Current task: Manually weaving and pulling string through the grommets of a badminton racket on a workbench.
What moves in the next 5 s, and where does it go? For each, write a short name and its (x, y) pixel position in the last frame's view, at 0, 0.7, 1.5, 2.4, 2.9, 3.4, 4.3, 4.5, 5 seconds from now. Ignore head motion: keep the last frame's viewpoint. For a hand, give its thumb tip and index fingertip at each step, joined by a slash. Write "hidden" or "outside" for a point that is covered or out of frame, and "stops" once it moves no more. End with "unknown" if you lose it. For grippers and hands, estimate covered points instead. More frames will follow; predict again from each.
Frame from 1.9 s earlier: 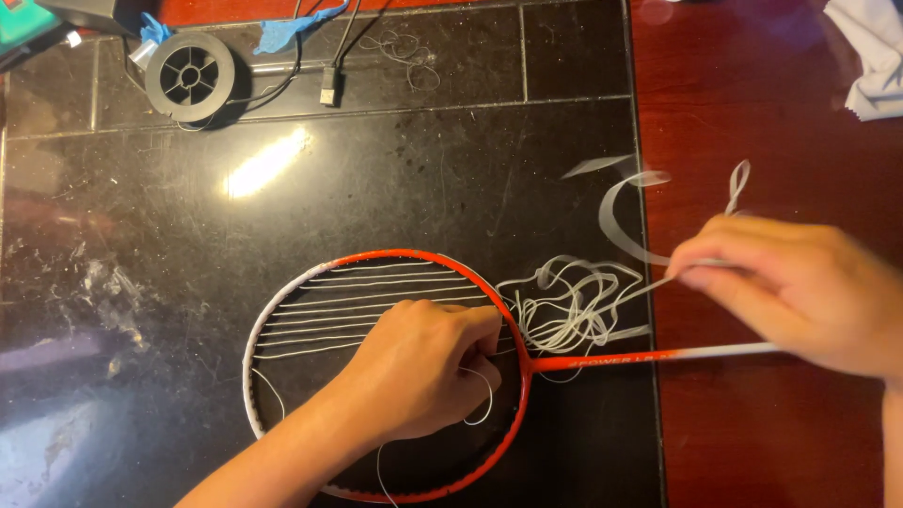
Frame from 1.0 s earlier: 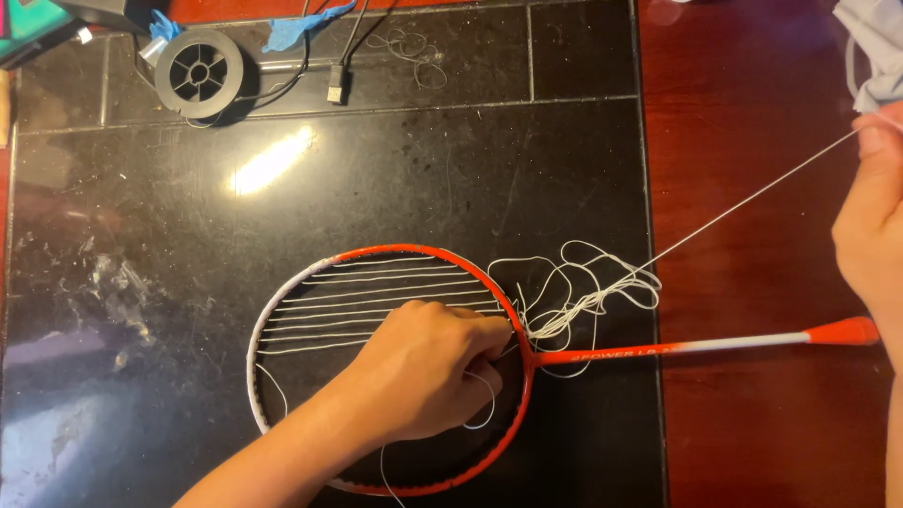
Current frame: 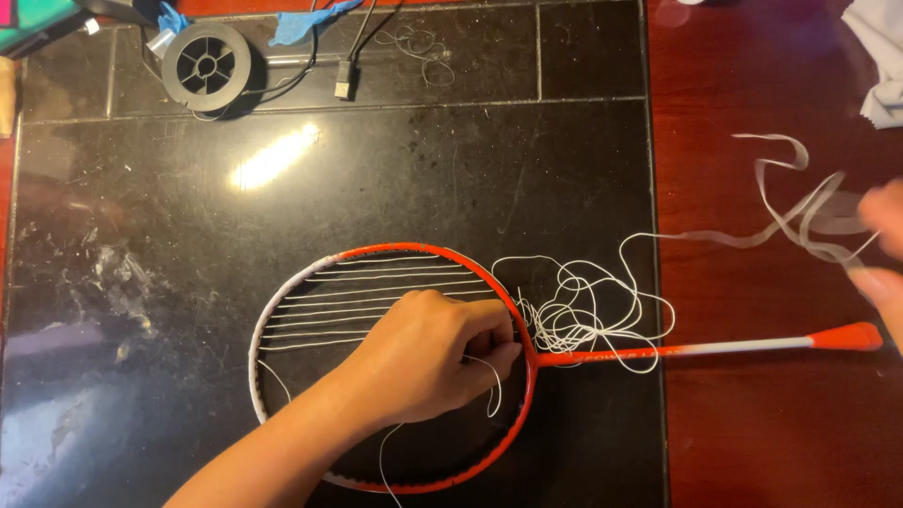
white racket string: (590, 308) (574, 308) (592, 320) (592, 322) (587, 317) (586, 321) (588, 336) (587, 323) (580, 359)
left hand: (511, 357)/(497, 346) (504, 366)/(496, 352) (493, 418)/(543, 348) (545, 349)/(544, 340) (547, 345)/(543, 335) (553, 350)/(550, 334) (543, 352)/(541, 339) (537, 352)/(538, 338) (545, 345)/(541, 319)
right hand: (847, 272)/(860, 219) (582, 353)/(575, 329) (618, 308)/(599, 298) (627, 296)/(626, 288) (613, 335)/(594, 302) (612, 321)/(614, 294) (656, 328)/(654, 305) (655, 328)/(656, 307) (643, 336)/(634, 313)

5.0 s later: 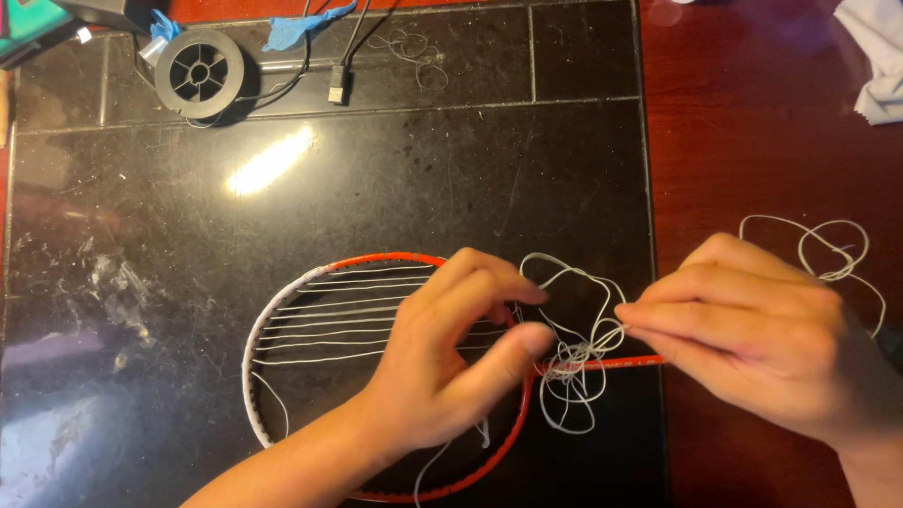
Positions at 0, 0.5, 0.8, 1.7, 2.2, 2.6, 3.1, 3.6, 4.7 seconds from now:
white racket string: (576, 356) (585, 359) (584, 362) (571, 368) (574, 372) (574, 374) (578, 376) (577, 372) (588, 375)
left hand: (539, 342)/(535, 316) (564, 379)/(574, 353) (557, 366)/(574, 352) (559, 358)/(570, 358) (561, 366)/(574, 359) (560, 367)/(572, 360) (564, 375)/(569, 364) (558, 368)/(564, 356) (566, 389)/(577, 373)
right hand: (638, 332)/(629, 309) (638, 339)/(631, 312) (634, 349)/(629, 332) (617, 357)/(628, 328) (615, 367)/(603, 333) (613, 373)/(600, 342) (613, 367)/(598, 336) (619, 365)/(630, 346) (622, 382)/(614, 379)

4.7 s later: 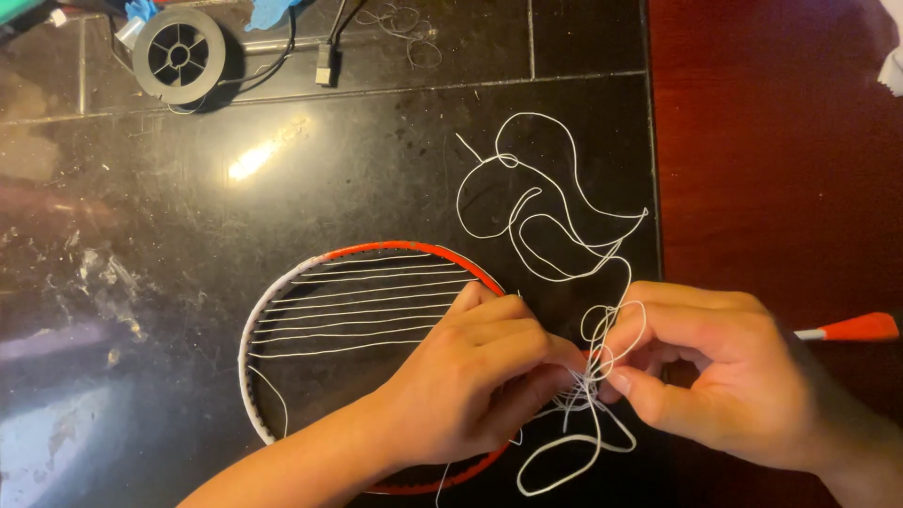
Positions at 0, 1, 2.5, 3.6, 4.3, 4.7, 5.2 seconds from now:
white racket string: (588, 374) (587, 375) (597, 362) (591, 361) (604, 356) (599, 385) (628, 361)
left hand: (565, 388)/(576, 372) (560, 384)/(574, 371) (555, 388)/(557, 373) (565, 380)/(562, 363) (567, 387)/(560, 376) (565, 387)/(560, 369) (550, 371)/(545, 365)
right hand: (624, 380)/(615, 377) (614, 379)/(613, 373) (622, 374)/(625, 364) (609, 380)/(597, 372) (662, 368)/(658, 362) (658, 370)/(669, 383) (882, 316)/(863, 333)

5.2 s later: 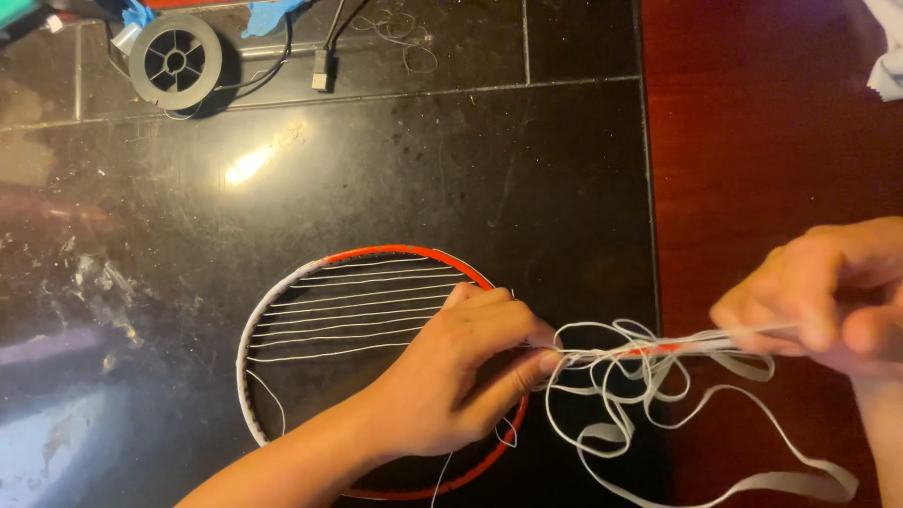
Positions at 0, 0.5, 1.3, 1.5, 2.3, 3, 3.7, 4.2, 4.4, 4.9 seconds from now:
white racket string: (628, 360) (623, 330) (609, 312) (585, 302) (573, 302) (596, 310) (567, 308) (566, 308) (568, 312) (575, 319)
left hand: (551, 370)/(545, 364) (547, 369)/(540, 363) (535, 364)/(532, 358) (533, 355)/(527, 356) (541, 356)/(538, 353) (541, 351)/(530, 354) (543, 359)/(539, 353) (545, 362)/(535, 360) (542, 362)/(545, 352) (540, 365)/(539, 364)
right hand: (878, 314)/(859, 330) (786, 177)/(779, 159) (856, 180)/(852, 195) (847, 189)/(845, 200) (611, 385)/(592, 354) outside (624, 378)/(659, 383) (702, 286)/(680, 269) (771, 198)/(780, 186) (839, 153)/(820, 165)

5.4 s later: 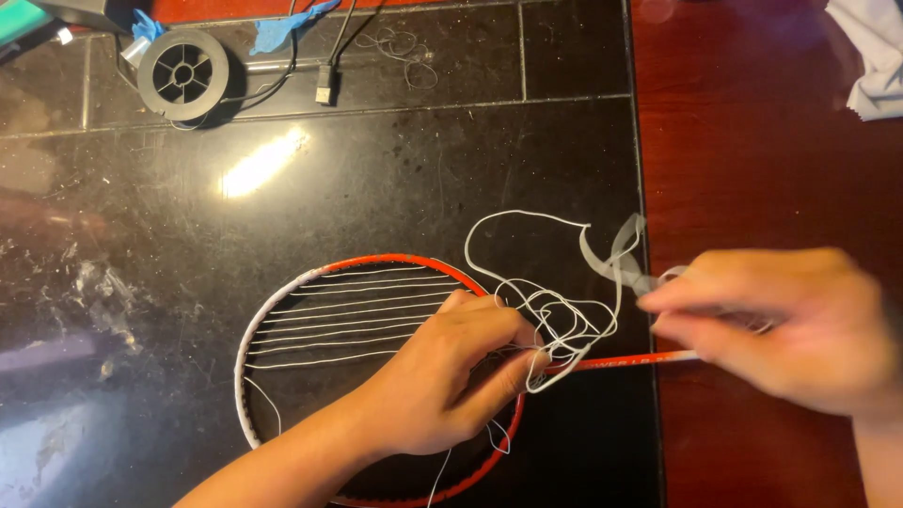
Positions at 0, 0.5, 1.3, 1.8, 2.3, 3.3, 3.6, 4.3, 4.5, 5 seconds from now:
white racket string: (564, 322) (565, 325) (585, 335) (595, 339) (578, 329) (586, 342) (583, 347) (546, 351) (540, 351) (522, 335)
left hand: (533, 369)/(531, 365) (535, 370)/(533, 366) (544, 374)/(537, 367) (545, 370)/(530, 357) (543, 363)/(526, 347) (542, 363)/(520, 339) (546, 370)/(528, 340) (518, 351)/(509, 366) (513, 349)/(504, 354) (504, 315)/(487, 309)
right hand: (684, 329)/(673, 302) (638, 337)/(636, 322) (753, 208)/(760, 208) (758, 260)/(834, 197) unknown

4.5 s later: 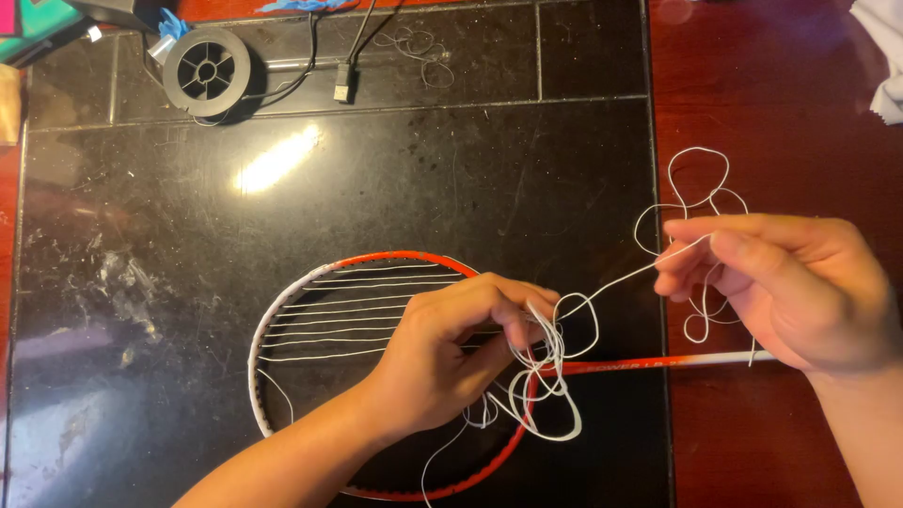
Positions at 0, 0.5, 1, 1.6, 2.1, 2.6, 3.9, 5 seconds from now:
white racket string: (550, 346) (532, 329) (563, 347) (572, 318) (567, 340) (573, 355) (564, 357) (563, 358)
left hand: (523, 343)/(514, 348) (514, 309)/(497, 303) (525, 315)/(514, 298) (539, 361)/(556, 334) (541, 343)/(550, 322) (541, 362)/(550, 332) (546, 368)/(531, 351) (535, 378)/(528, 359)
right hand: (732, 250)/(683, 235) (646, 311)/(617, 284) (585, 350)/(577, 336) (601, 348)/(599, 350) (610, 346)/(597, 345) (605, 357)/(598, 353) (615, 371)/(599, 350) (610, 398)/(594, 381)

